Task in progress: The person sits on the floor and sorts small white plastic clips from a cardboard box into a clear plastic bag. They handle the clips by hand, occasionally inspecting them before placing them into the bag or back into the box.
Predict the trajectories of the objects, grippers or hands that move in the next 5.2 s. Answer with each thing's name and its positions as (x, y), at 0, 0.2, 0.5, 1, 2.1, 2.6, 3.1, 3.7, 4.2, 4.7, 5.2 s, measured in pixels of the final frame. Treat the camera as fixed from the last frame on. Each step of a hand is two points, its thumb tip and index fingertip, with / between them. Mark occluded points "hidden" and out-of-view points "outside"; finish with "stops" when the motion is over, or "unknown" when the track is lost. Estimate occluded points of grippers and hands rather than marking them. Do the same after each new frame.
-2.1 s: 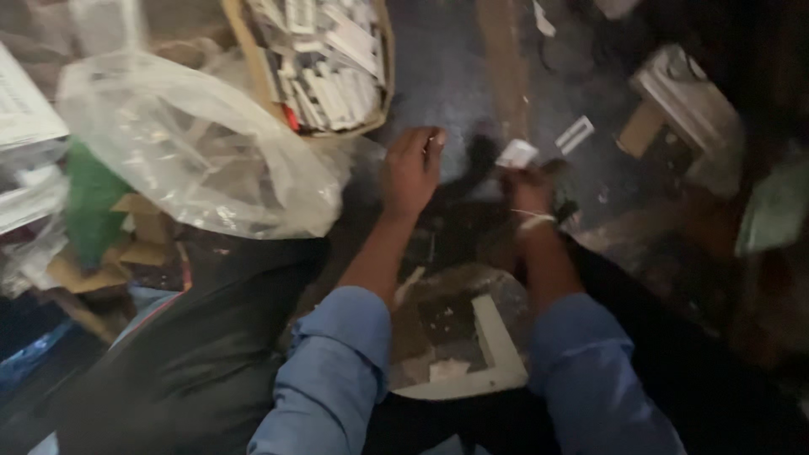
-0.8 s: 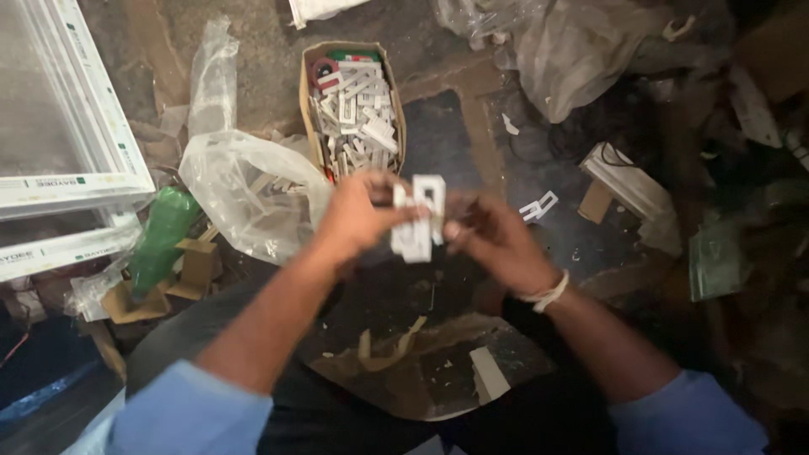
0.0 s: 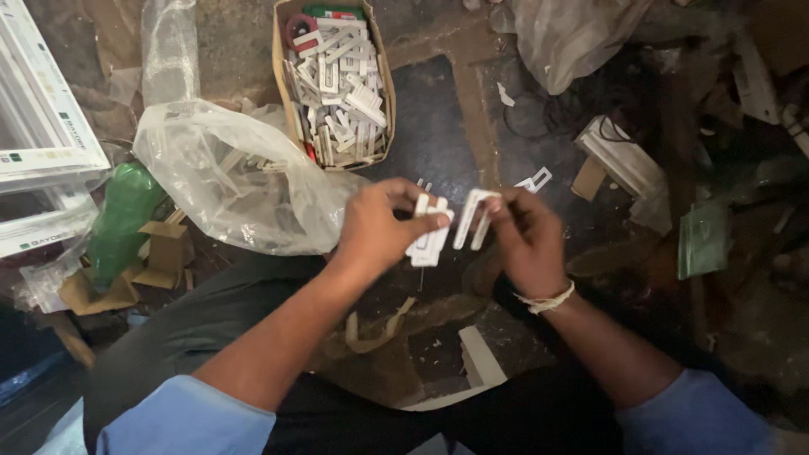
small stack of white clips: (427, 231) (423, 212) (428, 217) (419, 201) (442, 215) (452, 219) hidden hidden hidden hidden hidden
white U-shaped clip: (475, 219) (461, 217) (426, 235) (372, 261) stops
white U-shaped clip: hidden (441, 220) (460, 228) (483, 211) (553, 185) (553, 185) hidden hidden hidden hidden hidden
white U-shaped clip: hidden hidden hidden hidden hidden hidden hidden (447, 4) (447, 4) (445, 44) (558, 181)
thick white slotted clip: hidden hidden hidden hidden hidden hidden hidden hidden hidden (288, 125) (361, 182)
left hand: (443, 218)/(425, 202) (431, 197)/(424, 177) (440, 209)/(439, 178) (430, 187)/(427, 158) (434, 196)/(442, 166) (449, 211)/(448, 193) (337, 124)/(332, 119) (351, 144)/(341, 132) (310, 184)/(302, 161) (280, 143)/(259, 136) (332, 191)/(324, 171)
right hand: (490, 200)/(481, 200) (489, 204)/(480, 195) (466, 233)/(457, 229) (499, 218)/(499, 213) (471, 236)/(467, 229) (466, 234)/(459, 218) (552, 202)/(585, 179) (556, 174)/(576, 158) (436, 66)/(445, 33) (432, 81)/(443, 47) (509, 176)/(522, 173)

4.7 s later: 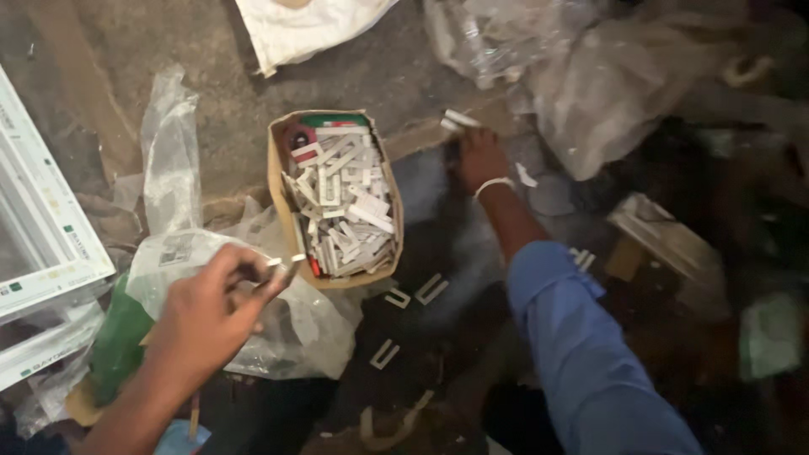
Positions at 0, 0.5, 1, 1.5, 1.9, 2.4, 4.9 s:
white U-shaped clip: (459, 123) (592, 262) (589, 261) (589, 261) (589, 261) (589, 261) hidden
thick white slotted clip: (286, 260) (366, 329) (457, 409) (433, 369) (405, 362) (402, 350) hidden
left hand: (275, 285)/(254, 277) (335, 329)/(327, 301) (435, 400)/(452, 371) (402, 359)/(402, 339) (374, 328)/(368, 317) (391, 320)/(396, 307) unknown
right hand: (447, 158)/(457, 123) (536, 260)/(551, 253) (518, 453)/(516, 385) (458, 413)/(458, 391) (448, 435)/(447, 406) (433, 408)/(427, 380) unknown

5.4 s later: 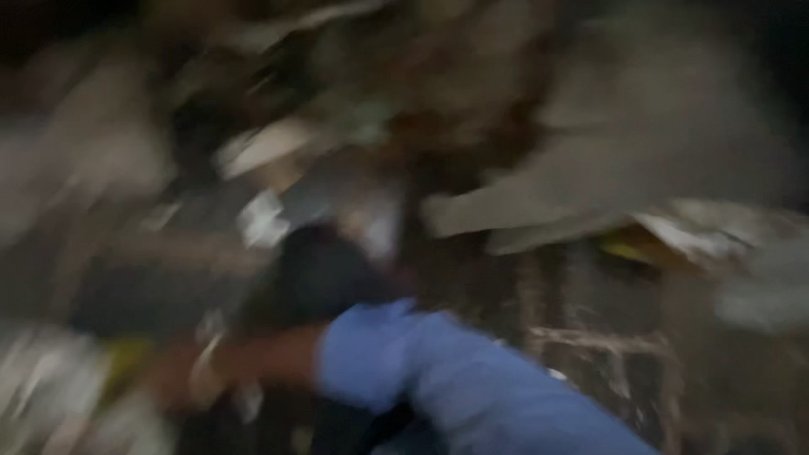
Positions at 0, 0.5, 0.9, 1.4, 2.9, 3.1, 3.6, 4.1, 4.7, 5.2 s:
cardboard box of clips: outside outside outside outside outside outside (58, 399) (62, 415) stops
thick white slotted clip: hidden (117, 274) (101, 314) (103, 321) hidden hidden hidden hidden hidden hidden
left hand: (144, 418)/(86, 401) (170, 430)/(160, 410) outside outside outside outside outside outside outside outside
right hand: (135, 397)/(118, 397) (127, 296)/(159, 285) (112, 332)/(145, 311) (115, 335)/(138, 319) (80, 443)/(46, 434) outside/(58, 437) (139, 434)/(124, 426) (81, 424)/(57, 414) (191, 277)/(186, 265) (120, 437)/(107, 431)

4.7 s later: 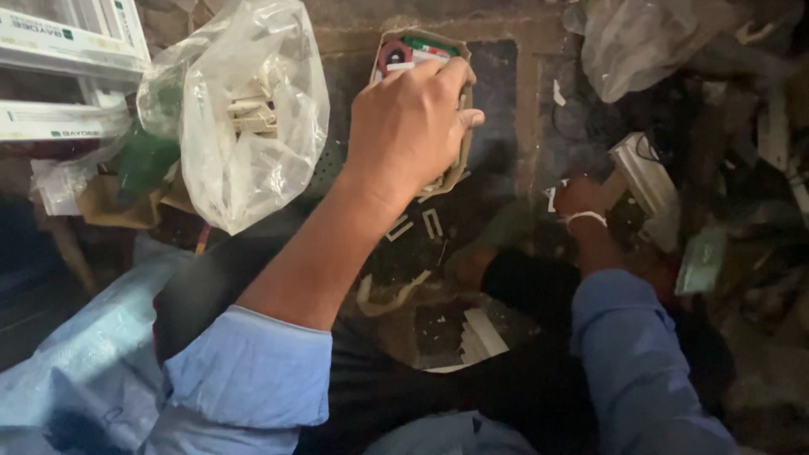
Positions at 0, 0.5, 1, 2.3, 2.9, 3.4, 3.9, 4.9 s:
white plastic clip: hidden hidden hidden (467, 152) (470, 152) (550, 216) stops
left hand: (481, 117)/(461, 79) (493, 116)/(473, 84) (498, 108)/(476, 80) (462, 140)/(467, 125) (467, 124)/(475, 28) (492, 99)/(484, 50) (495, 95)/(485, 64) (503, 92)/(487, 71)
right hand: (547, 175)/(554, 162) (404, 165)/(402, 147) (412, 163)/(413, 145) (486, 132)/(478, 128) (482, 131)/(481, 118) (552, 189)/(565, 189) (397, 167)/(406, 133) (401, 170)/(405, 154)

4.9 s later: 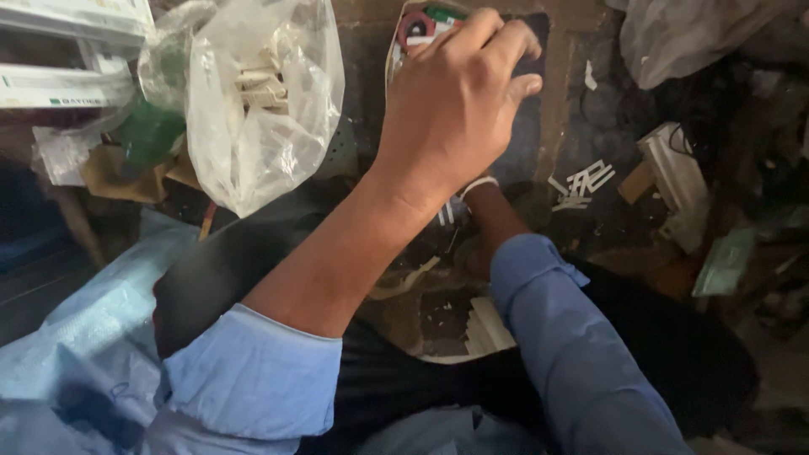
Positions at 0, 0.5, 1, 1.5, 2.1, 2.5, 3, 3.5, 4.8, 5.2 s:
handful of white clips: hidden hidden (534, 185) (520, 205) (501, 188) (508, 169) (480, 165) (467, 140) (563, 137) (549, 155)
white slotted clip: hidden hidden hidden hidden hidden hidden (529, 176) (561, 202) (634, 208) hidden
white U-shaped clip: hidden hidden hidden hidden hidden hidden hidden (535, 149) (649, 157) (620, 182)
left hand: (541, 80)/(526, 54) (544, 84)/(529, 57) (551, 185)/(528, 143) (532, 176)/(527, 171) (522, 168)/(499, 158) (512, 137)/(504, 129) (500, 145)/(505, 146) (509, 150)/(488, 142) (608, 141)/(581, 132) (589, 168)/(563, 151)
right hand: (417, 153)/(421, 135) (426, 152)/(430, 125) (549, 182)/(542, 163) (560, 169)/(510, 166) (526, 178)/(520, 176) (536, 187)/(532, 182) (557, 166)/(554, 174) (652, 156)/(551, 165) (632, 203)/(639, 193) (644, 169)/(632, 158)

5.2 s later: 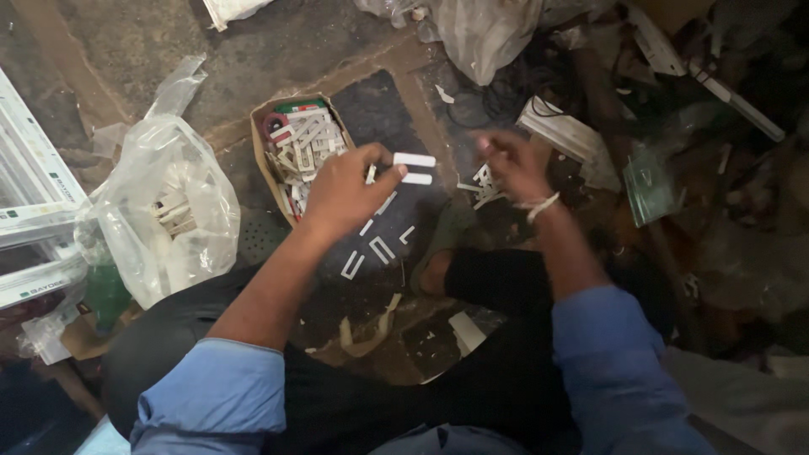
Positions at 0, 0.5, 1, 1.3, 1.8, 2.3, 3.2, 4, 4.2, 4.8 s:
handful of white clips: (372, 173) (372, 184) (366, 161) (378, 180) (356, 156) (384, 173) (382, 162) (386, 171) (392, 175) (382, 173)
white U-shaped clip: (413, 169) (439, 164) (490, 193) (490, 193) (490, 193) (490, 193) hidden hidden hidden hidden
white U-shaped clip: hidden hidden hidden hidden (408, 194) (390, 231) stops
white U-shaped clip: hidden hidden hidden hidden hidden (402, 172) (464, 143) (455, 135) (455, 135) (443, 139)
left hand: (401, 169)/(386, 165) (402, 182)/(395, 176) (386, 144)/(394, 160) (402, 170)/(396, 175) (364, 149)/(360, 121) (395, 176)/(382, 160) (383, 163)/(389, 146) (385, 175)/(389, 156) (389, 178)/(391, 163) (369, 172)/(385, 148)
right hand: (481, 148)/(477, 144) (442, 163)/(435, 163) (474, 147)/(479, 145) (402, 195)/(406, 191) (412, 188)/(416, 186) (413, 165)/(407, 181) (449, 164)/(447, 154) (465, 141)/(447, 143) (466, 142)/(448, 143) (457, 143)/(460, 146)

